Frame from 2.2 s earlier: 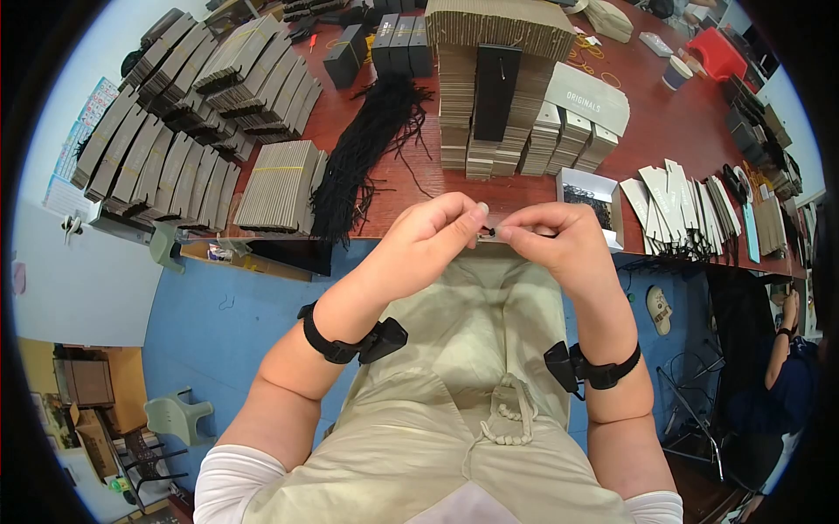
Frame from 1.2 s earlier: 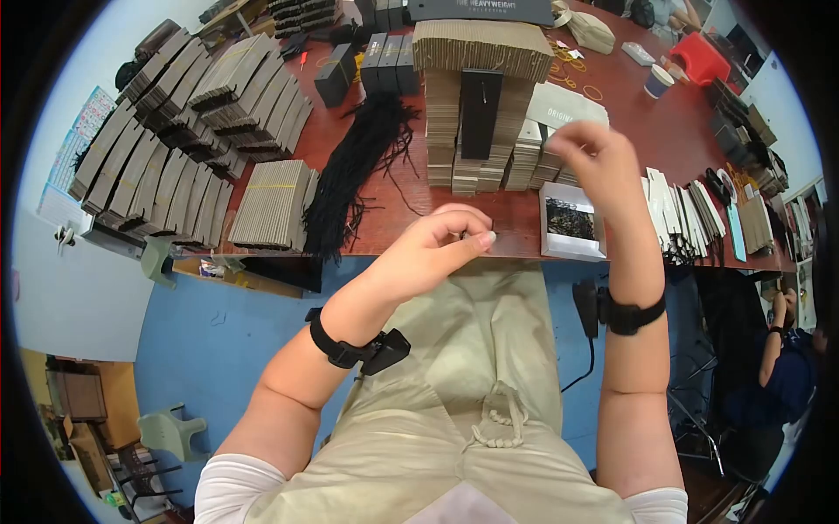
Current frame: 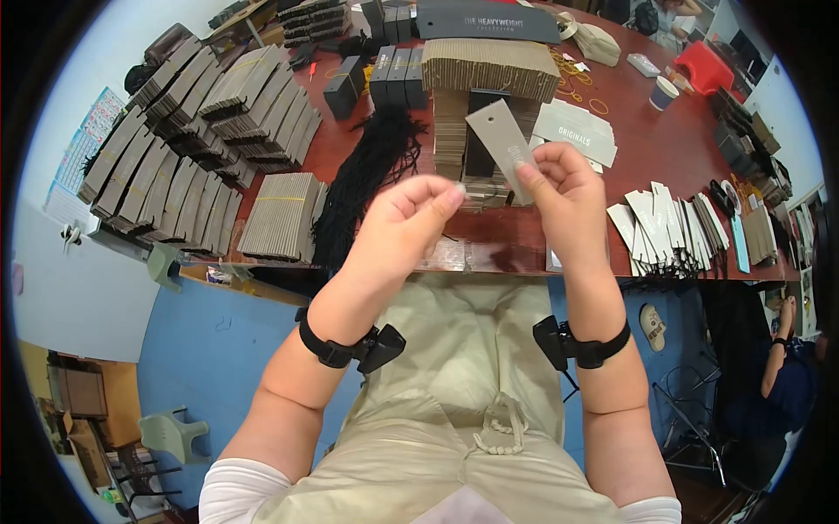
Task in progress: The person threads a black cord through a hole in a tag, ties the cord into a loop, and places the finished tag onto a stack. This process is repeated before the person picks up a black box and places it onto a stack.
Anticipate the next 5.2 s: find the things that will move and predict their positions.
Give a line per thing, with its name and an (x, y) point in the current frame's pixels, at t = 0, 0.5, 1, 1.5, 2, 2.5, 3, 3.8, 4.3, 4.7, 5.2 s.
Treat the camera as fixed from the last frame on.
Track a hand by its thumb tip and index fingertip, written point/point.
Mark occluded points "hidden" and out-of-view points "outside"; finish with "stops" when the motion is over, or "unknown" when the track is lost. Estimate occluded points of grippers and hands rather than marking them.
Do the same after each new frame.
black cord: (475, 198) (474, 132) (470, 150) (477, 183) (474, 163) (483, 178) (489, 166) (473, 191) (487, 202) (481, 235) (514, 273)
grey paper tag: (503, 147) (488, 138) (511, 140) (495, 164) (462, 210) (455, 208) (463, 211) (442, 256) (468, 249) (449, 245) (483, 265)
black paper tag: (480, 141) (480, 141) (480, 141) hidden hidden hidden hidden (453, 250) (475, 244) (459, 241) hidden
left hand: (455, 189)/(462, 199) (455, 155)/(460, 162) (450, 173)/(452, 181) (454, 189)/(463, 190) (456, 195)/(463, 198) (456, 195)/(465, 198) (453, 203)/(466, 203) (438, 189)/(445, 165) (478, 258)/(487, 212) (460, 266)/(463, 224) (487, 269)/(506, 219)
right hand: (521, 167)/(525, 160) (482, 156)/(524, 137) (519, 154)/(534, 155) (501, 186)/(521, 181) (485, 133)/(471, 138) (494, 135)/(490, 145) (512, 126)/(494, 132) (469, 193)/(458, 178) (490, 191)/(489, 186) (513, 216)/(510, 227) (500, 249)/(508, 259)

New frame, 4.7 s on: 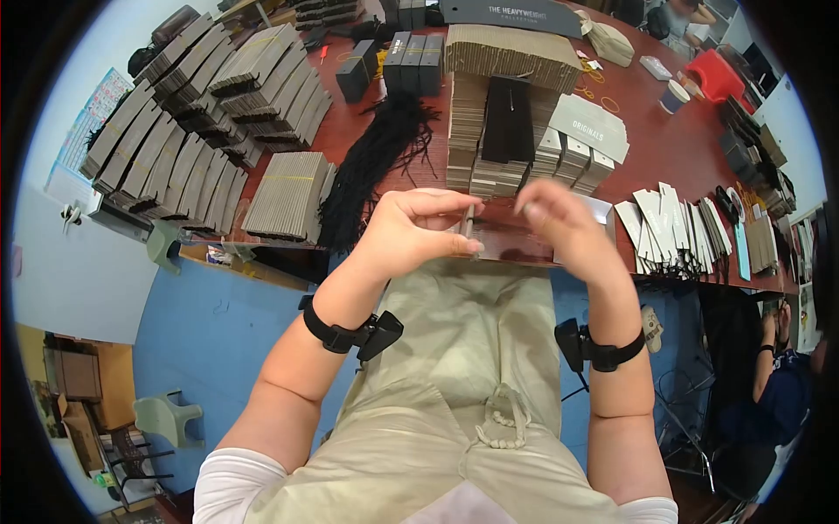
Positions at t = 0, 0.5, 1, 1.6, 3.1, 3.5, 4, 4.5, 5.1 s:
black cord: (496, 220) (527, 260) (690, 266) hidden hidden hidden hidden hidden hidden
grey paper tag: (469, 225) (507, 246) (676, 217) (681, 223) (681, 223) hidden hidden hidden hidden
black cord: hidden hidden (452, 220) (480, 225) (494, 245) (507, 226) (498, 227) (501, 228) (505, 228)
small black safety pin: hidden hidden hidden hidden hidden hidden hidden (586, 218) (555, 229)
left hand: (473, 251)/(477, 208) (501, 255)/(522, 205) (445, 222)/(444, 210) (473, 222)/(472, 218) (486, 212)/(511, 202) (499, 230)/(499, 234) stops
right hand: (528, 203)/(524, 214) (514, 235)/(521, 246) (696, 252)/(687, 259) (493, 230)/(490, 215) (504, 233)/(502, 227) (542, 214)/(542, 215) (581, 225)/(582, 224) (586, 224)/(585, 214) (561, 232)/(555, 215)

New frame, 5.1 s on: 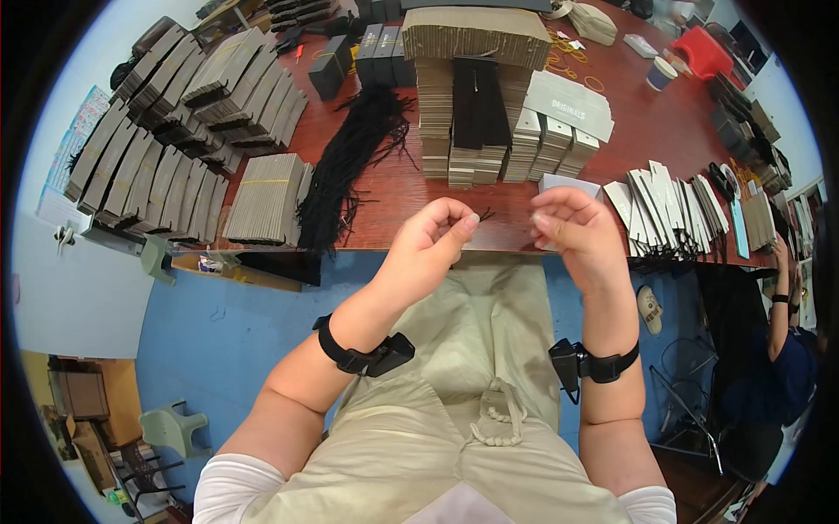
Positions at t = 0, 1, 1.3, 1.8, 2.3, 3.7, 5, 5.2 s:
small black safety pin: (536, 215) (507, 210) (500, 204) (485, 207) (480, 208) (470, 209) (464, 229) hidden
left hand: (473, 221)/(473, 223) (458, 216)/(459, 218) (461, 220)/(462, 222) (465, 224)/(468, 220) (464, 223)/(465, 220) (461, 218)/(462, 220) (453, 210)/(451, 198) (460, 225)/(461, 223)
right hand: (543, 218)/(535, 200) (509, 210)/(500, 210) (506, 204)/(503, 201) (497, 201)/(488, 205) (493, 196)/(484, 201) (475, 216)/(467, 205) (470, 230)/(473, 227) (469, 227)/(476, 231)

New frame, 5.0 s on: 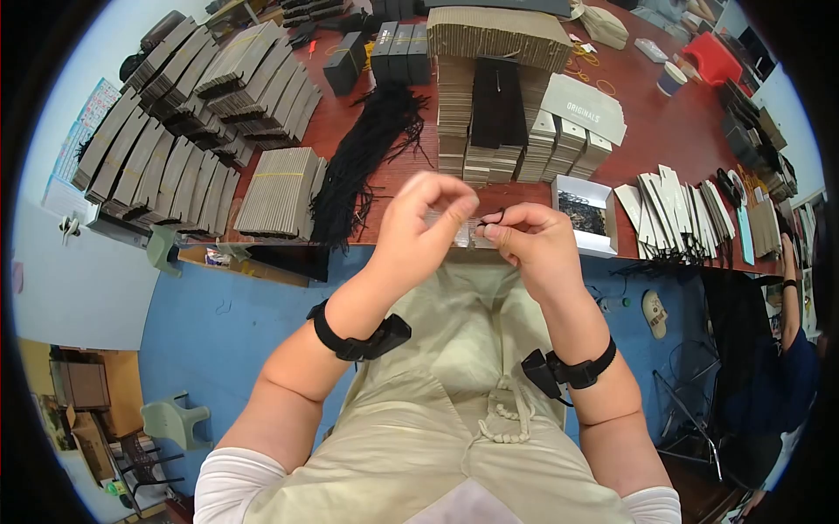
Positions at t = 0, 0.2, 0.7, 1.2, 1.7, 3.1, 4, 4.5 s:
black cord: (490, 219) (499, 214) (487, 221) (496, 211) (498, 216) (485, 213) (486, 226) (540, 217)
left hand: (471, 207)/(469, 196) (477, 223)/(478, 220) (475, 226)/(470, 220) (470, 232)/(474, 210) (470, 227)/(472, 219) (463, 209)/(471, 210) (465, 215)/(471, 230) (386, 169)/(390, 191)
right hand: (486, 228)/(490, 224) (486, 225)/(492, 229) (495, 222)/(495, 223) (502, 217)/(512, 217) (495, 229)/(506, 228) (504, 215)/(512, 209) (496, 230)/(491, 224) (550, 219)/(548, 219)

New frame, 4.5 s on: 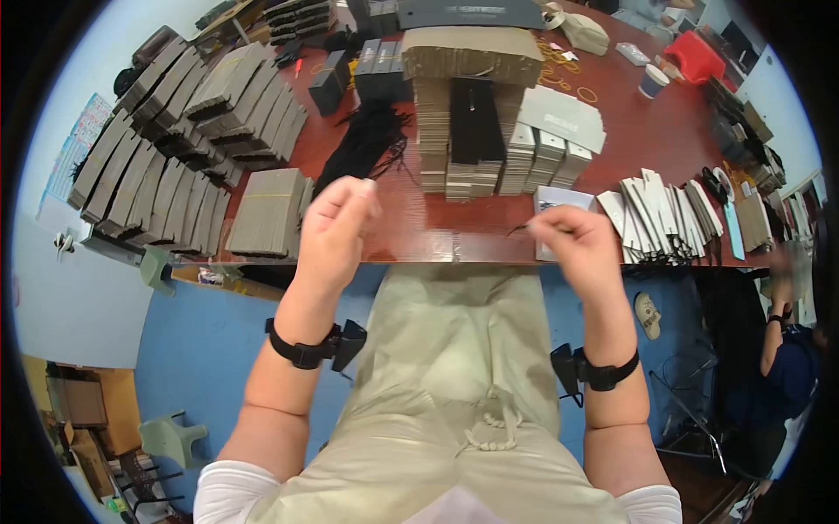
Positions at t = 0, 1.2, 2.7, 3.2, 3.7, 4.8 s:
black cord: (519, 229) (455, 234) (454, 130) (446, 137) (438, 179) (498, 198)
grey paper tag: (562, 124) (554, 123) (475, 118) (491, 120) (450, 171) (448, 227)
black paper tag: (473, 121) (473, 121) (473, 121) (473, 121) (434, 126) (468, 224)
left hand: (367, 190)/(372, 211) (449, 240)/(455, 258) (431, 152)/(439, 174) (430, 163)/(438, 183) (424, 174)/(438, 194) (422, 215)/(423, 205)
right hand: (529, 231)/(527, 231) (567, 140)/(568, 119) (470, 138)/(500, 126) (502, 135)/(519, 124) (468, 190)/(479, 160) (544, 181)/(538, 144)

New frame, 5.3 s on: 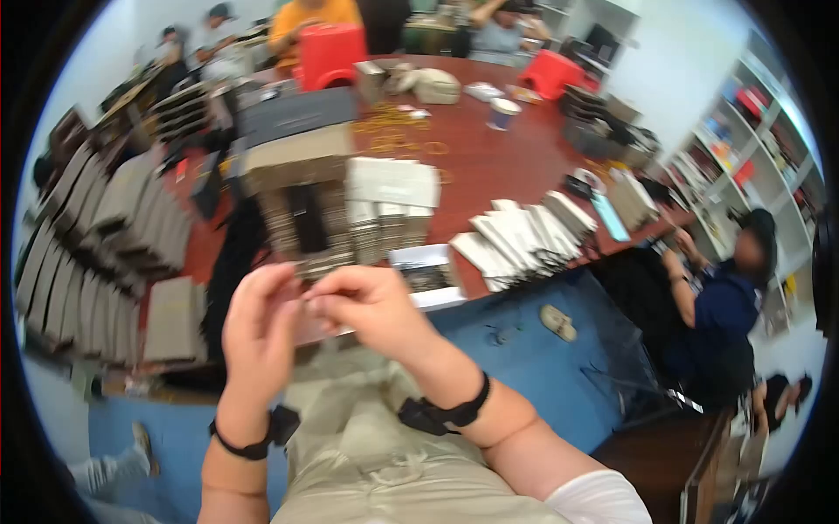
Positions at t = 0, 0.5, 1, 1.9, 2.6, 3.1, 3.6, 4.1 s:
black cord: (339, 289) (340, 300) (340, 310) (316, 320) hidden hidden hidden hidden
grey paper tag: (299, 317) (299, 321) (298, 324) (368, 310) (490, 236) stops
black cord: hidden hidden hidden hidden (261, 309) (305, 318) (301, 370) (335, 306)
left hand: (291, 304)/(287, 271) (324, 322)/(310, 273) (322, 334)/(318, 291) (313, 331)/(321, 284) (257, 306)/(255, 304) (299, 312)/(298, 310) (257, 277)/(268, 280) (325, 316)/(335, 326)
right hand: (315, 300)/(309, 301) (325, 290)/(320, 280) (356, 264)/(353, 272) (420, 290)/(424, 300) (472, 254)/(476, 252) (311, 324)/(301, 298) (346, 424)/(338, 421) (336, 303)/(328, 301)

